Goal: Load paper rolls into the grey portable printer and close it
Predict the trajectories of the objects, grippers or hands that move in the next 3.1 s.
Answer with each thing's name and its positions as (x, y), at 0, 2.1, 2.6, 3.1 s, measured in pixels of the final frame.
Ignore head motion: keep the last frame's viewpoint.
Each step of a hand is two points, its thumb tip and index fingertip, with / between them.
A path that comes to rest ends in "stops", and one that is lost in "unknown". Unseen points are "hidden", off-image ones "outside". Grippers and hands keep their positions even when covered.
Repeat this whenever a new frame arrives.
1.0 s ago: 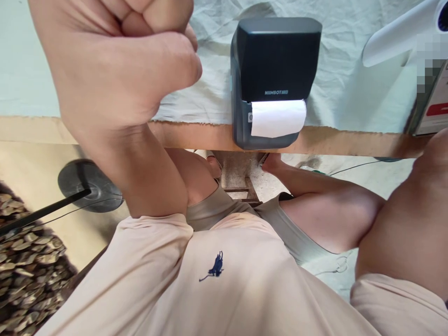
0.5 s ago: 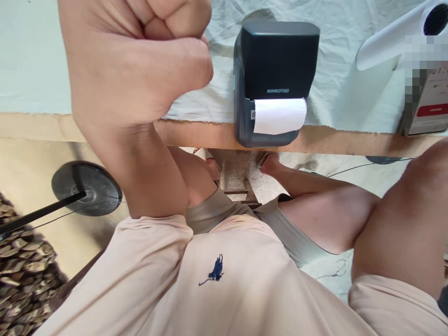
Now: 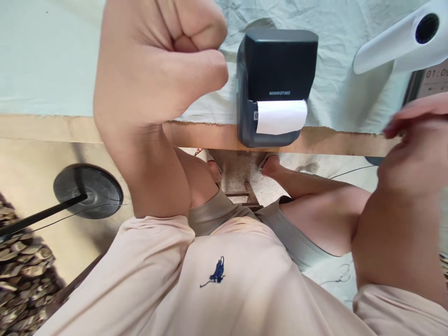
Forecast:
grey portable label printer: (276, 88) (255, 45) (249, 52) (255, 51)
white paper roll with narrow core: (281, 117) (251, 95) (251, 88) (269, 64)
left hand: (138, 17)/(161, 70) (242, 12)/(267, 38) outside/(304, 7) (270, 16)/(299, 33)

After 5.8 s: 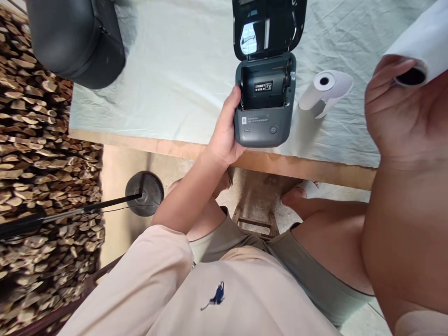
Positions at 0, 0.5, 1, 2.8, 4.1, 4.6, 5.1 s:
grey portable label printer: (266, 84) (269, 84) (269, 97) (263, 98) (280, 103) (273, 90) (276, 87)
white paper roll with wide core: hidden hidden (298, 67) (257, 126) (283, 114) (336, 92) (404, 63)
left hand: (238, 83)/(267, 89) (240, 85)/(262, 90) (247, 87)/(270, 89) (229, 82)/(265, 86) (253, 94)/(264, 92) (246, 82)/(270, 88) (250, 82)/(278, 86)

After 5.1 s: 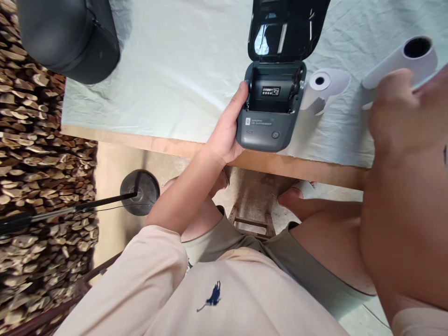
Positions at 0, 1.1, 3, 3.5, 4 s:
grey portable label printer: (273, 86) (273, 94) (268, 103) (266, 102) (279, 91)
white paper roll with narrow core: (316, 89) hidden (260, 129) (259, 129) (278, 98)
left hand: (247, 80)/(275, 85) (252, 85)/(276, 90) (241, 86)/(274, 93) (236, 89)/(258, 92) (254, 90)/(277, 95)

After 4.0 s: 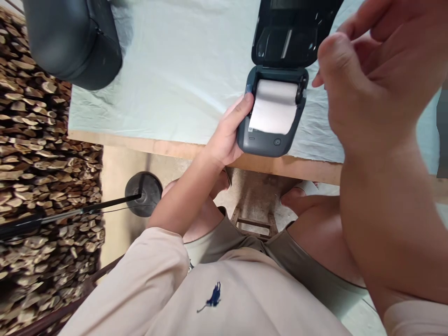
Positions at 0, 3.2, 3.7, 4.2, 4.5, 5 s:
white paper roll with narrow core: (275, 99) (321, 87) stops
white paper roll with wide core: hidden hidden hidden (418, 38) (407, 51) (395, 43)
left hand: (251, 91)/(274, 96) (247, 92)/(267, 83) (250, 91)/(275, 86) (252, 90)/(276, 87) (251, 90)/(279, 93) (253, 92)/(278, 94)

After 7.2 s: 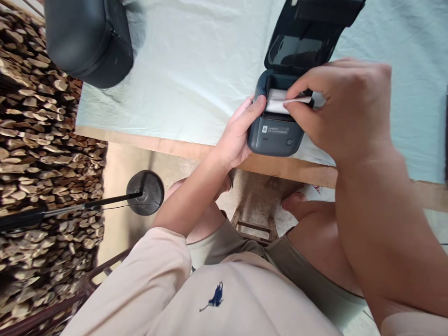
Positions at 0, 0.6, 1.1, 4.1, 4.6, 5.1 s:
white paper roll with narrow core: (318, 99) (318, 99) (318, 99) (318, 99) (327, 91) (324, 81)
white paper roll with wide core: (281, 101) (279, 109) (285, 119) hidden (442, 59) (442, 59)
left hand: (265, 94)/(280, 100) (272, 111)/(274, 102) (273, 133)/(276, 95) (257, 85)/(285, 96) (251, 87)/(281, 95) (260, 90)/(282, 93)
right hand: (295, 104)/(290, 105) (302, 90)/(298, 106) unknown

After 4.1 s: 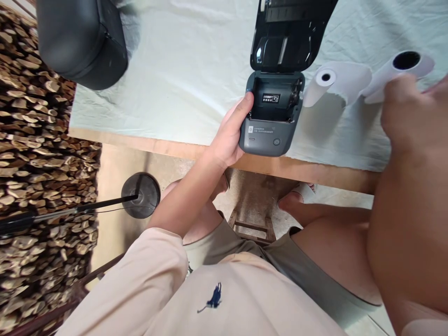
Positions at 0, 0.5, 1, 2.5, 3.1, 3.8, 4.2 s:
grey portable label printer: (277, 91) (268, 91) (268, 97) (281, 89) (286, 92) (273, 94) (274, 92)
white paper roll with narrow core: (321, 86) (314, 93) (303, 85) (274, 100) (280, 111) (381, 53) (336, 86)
left hand: (248, 88)/(276, 98) (243, 89)/(272, 97) (251, 92)/(273, 95) (279, 129)/(246, 75) (276, 120)/(257, 76) (256, 95)/(264, 85) (258, 95)/(266, 83)

